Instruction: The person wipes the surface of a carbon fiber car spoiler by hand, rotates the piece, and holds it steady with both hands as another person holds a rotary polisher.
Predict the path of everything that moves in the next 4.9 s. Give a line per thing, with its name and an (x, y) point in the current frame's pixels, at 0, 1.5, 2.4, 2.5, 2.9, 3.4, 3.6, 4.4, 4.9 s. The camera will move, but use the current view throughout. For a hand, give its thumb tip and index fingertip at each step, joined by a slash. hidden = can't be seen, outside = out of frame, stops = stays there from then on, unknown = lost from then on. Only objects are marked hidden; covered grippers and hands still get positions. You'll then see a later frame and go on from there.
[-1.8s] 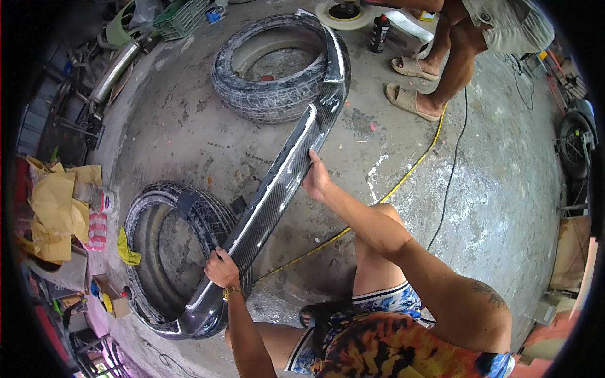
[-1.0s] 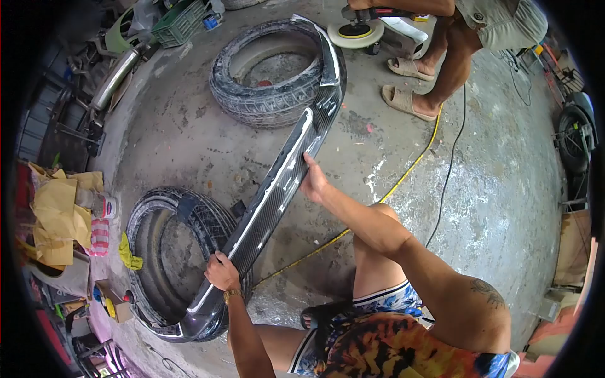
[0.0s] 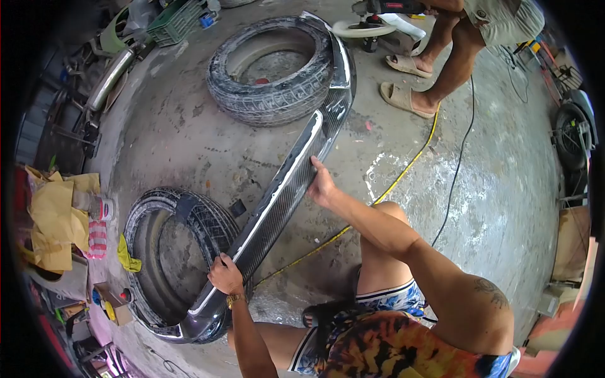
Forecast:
carbon fiber car spoiler: (281, 199) (282, 197) (282, 196) (282, 196) (282, 196) (272, 209) (270, 217) stops

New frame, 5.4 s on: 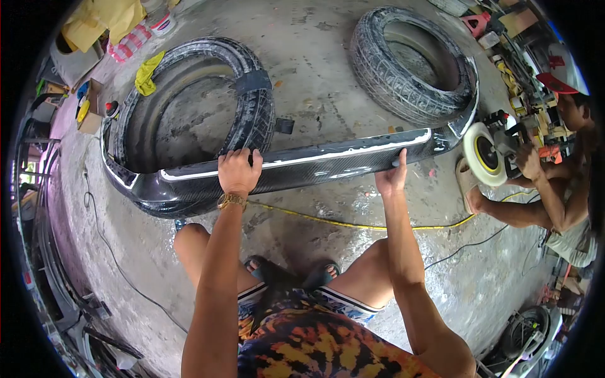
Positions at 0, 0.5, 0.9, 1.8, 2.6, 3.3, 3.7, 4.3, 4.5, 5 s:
right hand: (407, 146)/(390, 138) (406, 147)/(390, 140) (407, 147)/(390, 140) (407, 147)/(390, 139) (407, 148)/(390, 142) (398, 149)/(389, 143) stops

